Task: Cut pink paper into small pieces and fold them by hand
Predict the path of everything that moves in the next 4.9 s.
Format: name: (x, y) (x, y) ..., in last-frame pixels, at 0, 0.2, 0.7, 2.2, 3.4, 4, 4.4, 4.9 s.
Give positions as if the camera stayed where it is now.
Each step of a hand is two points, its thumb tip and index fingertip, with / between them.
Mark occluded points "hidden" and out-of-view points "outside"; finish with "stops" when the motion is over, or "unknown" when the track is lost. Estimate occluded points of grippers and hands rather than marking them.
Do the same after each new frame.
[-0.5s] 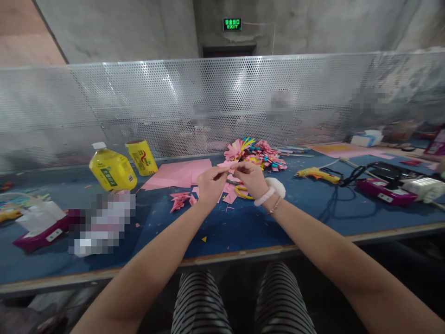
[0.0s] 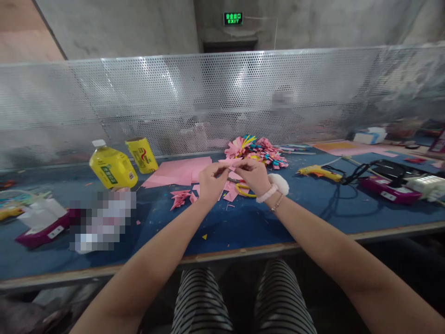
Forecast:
left hand: (226, 170)/(231, 165) (226, 170)/(231, 165) (228, 169)/(232, 167) (230, 168)/(217, 169) (232, 169)/(230, 169) stops

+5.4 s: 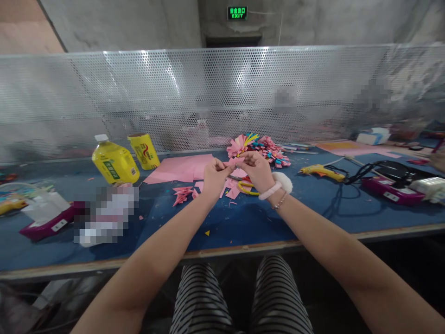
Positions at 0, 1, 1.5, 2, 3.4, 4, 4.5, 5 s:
small pink paper sheet: (239, 173) (239, 173) (239, 173) (239, 173) (236, 177) (237, 177) (236, 175) (242, 162)
yellow-handled scissors: (245, 187) (245, 187) (245, 187) (243, 188) hidden hidden hidden (262, 183)
left hand: (235, 166)/(223, 170) (235, 168)/(232, 167) (234, 170)/(231, 170) (202, 168)/(202, 165) (225, 190)/(226, 190) (227, 190)/(231, 182) (229, 191)/(233, 187) (227, 180)/(225, 178)
right hand: (238, 164)/(241, 157) (235, 168)/(235, 157) (233, 170)/(234, 163) (232, 179)/(229, 168) (248, 180)/(251, 177) (245, 187)/(249, 180) (249, 181)/(248, 182) (254, 161)/(251, 156)

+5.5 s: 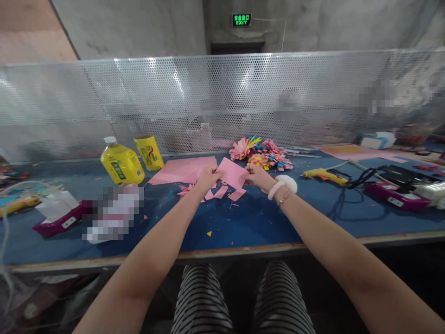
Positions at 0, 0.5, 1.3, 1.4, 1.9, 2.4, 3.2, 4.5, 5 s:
small pink paper sheet: (232, 173) (239, 182) (239, 179) (239, 180) (234, 181) (232, 181) (228, 179) (226, 187) (228, 184)
left hand: (226, 172)/(223, 174) (231, 177)/(229, 179) (229, 172)/(227, 173) (228, 170)/(226, 171) (224, 169)/(223, 170) (224, 166)/(222, 167) (223, 166)/(222, 167) (229, 174)/(232, 171) (228, 172)/(233, 171)
right hand: (241, 178)/(244, 173) (244, 171)/(244, 162) (240, 172)/(240, 165) (240, 173)/(239, 164) (240, 171)/(233, 170) (238, 170)/(230, 169) (233, 180)/(224, 176) (228, 182)/(233, 180) (231, 176)/(235, 176)

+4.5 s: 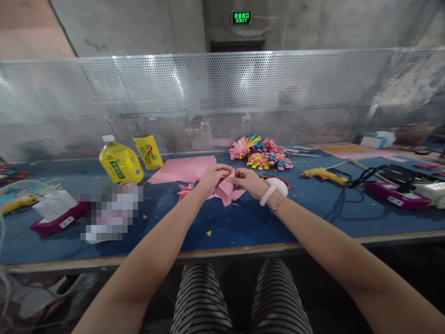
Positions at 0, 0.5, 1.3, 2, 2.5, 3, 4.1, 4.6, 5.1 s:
small pink paper sheet: (226, 186) (228, 184) (231, 180) (231, 176) (230, 174) stops
right hand: (228, 181)/(233, 180) (231, 175)/(235, 175) (237, 169)/(240, 160) (241, 167)/(244, 165) (241, 166)/(245, 166) (243, 165)/(246, 164) stops

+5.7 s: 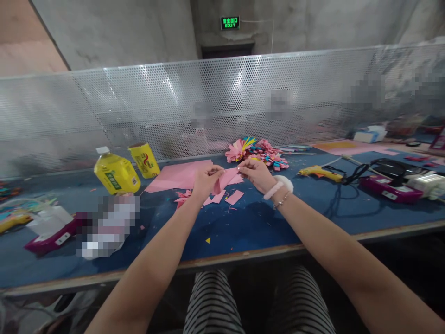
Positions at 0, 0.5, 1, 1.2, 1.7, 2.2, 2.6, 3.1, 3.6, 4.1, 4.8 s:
right hand: (237, 169)/(239, 169) (238, 170)/(240, 170) (239, 172)/(240, 169) (240, 170)/(241, 168) (240, 164)/(238, 168) (237, 170)/(237, 173) (233, 172)/(233, 177) (237, 167)/(236, 174) (236, 170)/(232, 170) (229, 174)/(229, 182) (224, 191)/(227, 188)

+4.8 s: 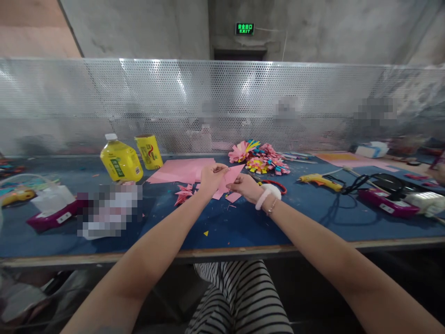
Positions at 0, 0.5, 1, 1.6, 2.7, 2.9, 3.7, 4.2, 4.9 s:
small pink paper sheet: (231, 176) (238, 169) (237, 168) (238, 171) (237, 170) (236, 171) (243, 161) (236, 167) (232, 173)
left hand: (228, 169)/(228, 170) (233, 171)/(228, 167) (235, 178)/(230, 181) (236, 182)/(229, 184) (236, 180)/(233, 182) (234, 180)/(231, 182) (228, 171)/(227, 175) (234, 172)/(231, 177) (227, 168)/(225, 175)
right hand: (226, 188)/(229, 185) (231, 180)/(237, 177) (236, 173)/(240, 173) (262, 160)/(266, 159) (246, 165)/(246, 167) (246, 168)/(247, 166) (241, 174)/(244, 173) (235, 180)/(237, 178) (235, 177)/(239, 177)

